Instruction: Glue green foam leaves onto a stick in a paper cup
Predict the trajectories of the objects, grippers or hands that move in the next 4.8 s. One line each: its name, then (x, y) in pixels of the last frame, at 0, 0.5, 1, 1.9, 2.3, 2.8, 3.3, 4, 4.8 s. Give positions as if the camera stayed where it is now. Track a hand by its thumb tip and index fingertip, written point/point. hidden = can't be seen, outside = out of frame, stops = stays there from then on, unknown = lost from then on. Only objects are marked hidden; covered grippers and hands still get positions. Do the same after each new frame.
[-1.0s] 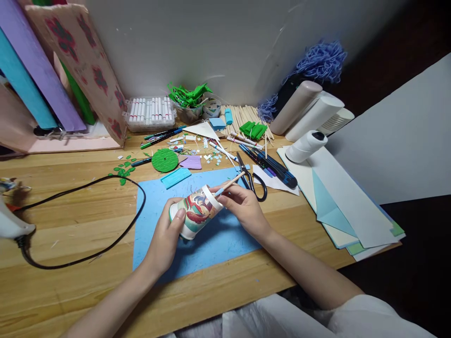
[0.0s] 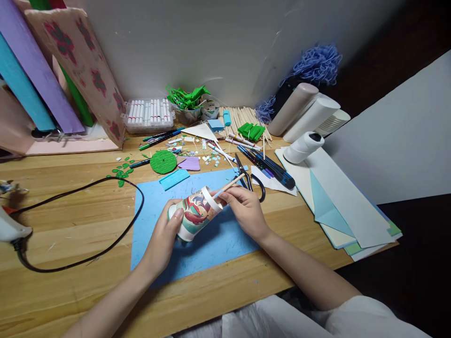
patterned paper cup with stick: (197, 213) (194, 210) (191, 206) (186, 201) (199, 208) (199, 207) (215, 197) (210, 193) (192, 194)
left hand: (183, 206)/(190, 208) (183, 205)/(186, 207) (184, 208)/(178, 199) (182, 205)/(174, 195) (196, 223)/(184, 197) (194, 223)/(184, 198) (153, 195)/(158, 188) (156, 193)/(162, 194) outside/(8, 259)
right hand: (219, 192)/(210, 197) (221, 188)/(219, 194) (219, 190)/(222, 189) (229, 179)/(228, 195) (222, 191)/(220, 190) (220, 196)/(216, 199) (231, 184)/(223, 185) (227, 177)/(222, 174) (177, 162)/(174, 166)

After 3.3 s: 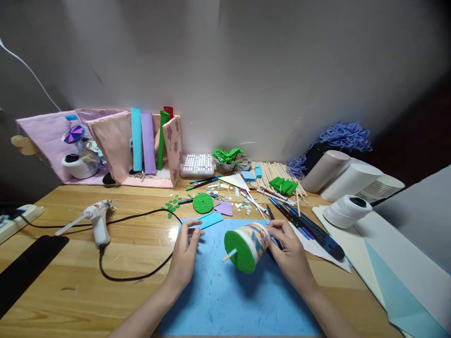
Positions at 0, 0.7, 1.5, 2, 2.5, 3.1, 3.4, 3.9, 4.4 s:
patterned paper cup with stick: (247, 246) (242, 241) (226, 236) (226, 236) (226, 236) (226, 236) (226, 236) hidden hidden
pink thermos bottle: (323, 174) (323, 174) (323, 174) (323, 174) (321, 168) (317, 148) (286, 175) (276, 208) (265, 246)
pink thermos lid: (337, 158) (337, 158) (337, 158) (337, 158) (336, 150) (335, 130) (321, 150) (285, 216) (284, 233)
left hand: (199, 229)/(201, 224) (199, 228)/(202, 230) (102, 251)/(102, 254) (101, 248)/(91, 249) (223, 226)/(217, 218) (290, 195)/(288, 171) (296, 196)/(282, 164) (322, 281)/(326, 143) (334, 294)/(351, 171)
right hand: (266, 235)/(258, 234) (261, 227)/(256, 223) (220, 205)/(214, 207) (228, 208)/(224, 202) (328, 152)/(355, 142) (314, 138)/(340, 124) (338, 164)/(309, 120) unknown

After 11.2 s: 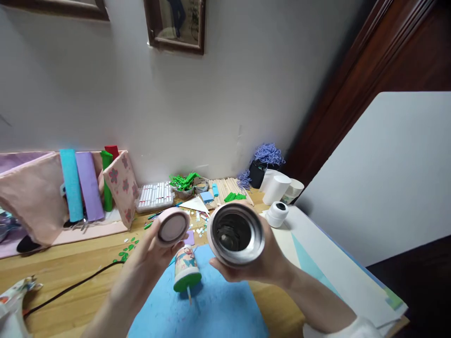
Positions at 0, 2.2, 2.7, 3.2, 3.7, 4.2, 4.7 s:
pink thermos bottle: (236, 239) (259, 184) (257, 185) (258, 183) (260, 182) (256, 186) hidden
pink thermos lid: (173, 226) (264, 171) (260, 173) (262, 172) (262, 173) (261, 175) hidden
left hand: (161, 221)/(182, 213) (291, 277)/(315, 267) unknown
right hand: (215, 263)/(221, 211) (253, 176)/(257, 172) (258, 176)/(263, 176) (257, 177)/(264, 175) (259, 176)/(264, 175) (248, 187)/(265, 182) outside/(75, 322)

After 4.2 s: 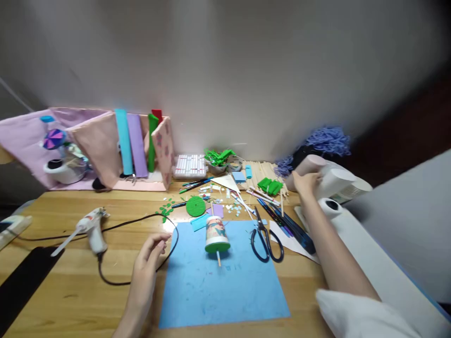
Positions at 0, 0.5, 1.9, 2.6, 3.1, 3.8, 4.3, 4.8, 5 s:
patterned paper cup with stick: (216, 235) (216, 235) (213, 232) (180, 222) (183, 225) (186, 226) (186, 228) stops
white hot glue gun: (94, 228) (94, 228) (244, 219) (236, 240) (233, 238) (237, 236) (240, 235) stops
left hand: (163, 241)/(166, 238) (97, 261)/(89, 257) (220, 241)/(211, 238) (184, 234)/(172, 214) (185, 236)/(175, 215) (186, 239)/(179, 215) (185, 246)/(177, 210) (173, 236)/(182, 219) (172, 236)/(183, 223)
right hand: (291, 173)/(316, 171) (136, 266)/(135, 247) (236, 231)/(229, 221) (231, 256)/(222, 256) (229, 250)/(223, 260) (234, 248)/(233, 260) (237, 248)/(238, 261) (239, 250)/(230, 257) (240, 252)/(236, 262)

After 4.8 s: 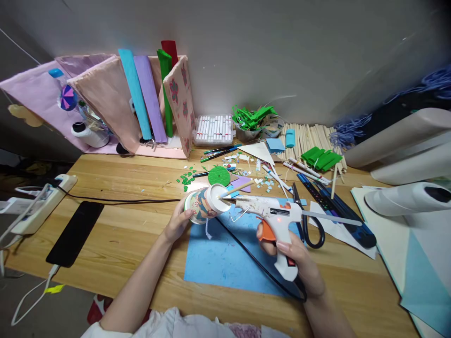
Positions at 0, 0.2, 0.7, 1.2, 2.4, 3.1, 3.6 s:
patterned paper cup with stick: (206, 203) (208, 203) (205, 207) (202, 214) (202, 211) (206, 204) (206, 203)
left hand: (193, 210)/(203, 191) (192, 209)/(203, 195) (185, 202)/(203, 192) (184, 202)/(201, 190) (183, 199)/(203, 192) (189, 203)/(200, 190) (189, 201)/(200, 191)
right hand: (275, 239)/(260, 240) (276, 240)/(267, 247) (274, 244)/(266, 250) (274, 250)/(269, 257) (274, 252)/(263, 254) (272, 246)/(262, 248) (274, 245)/(264, 247)

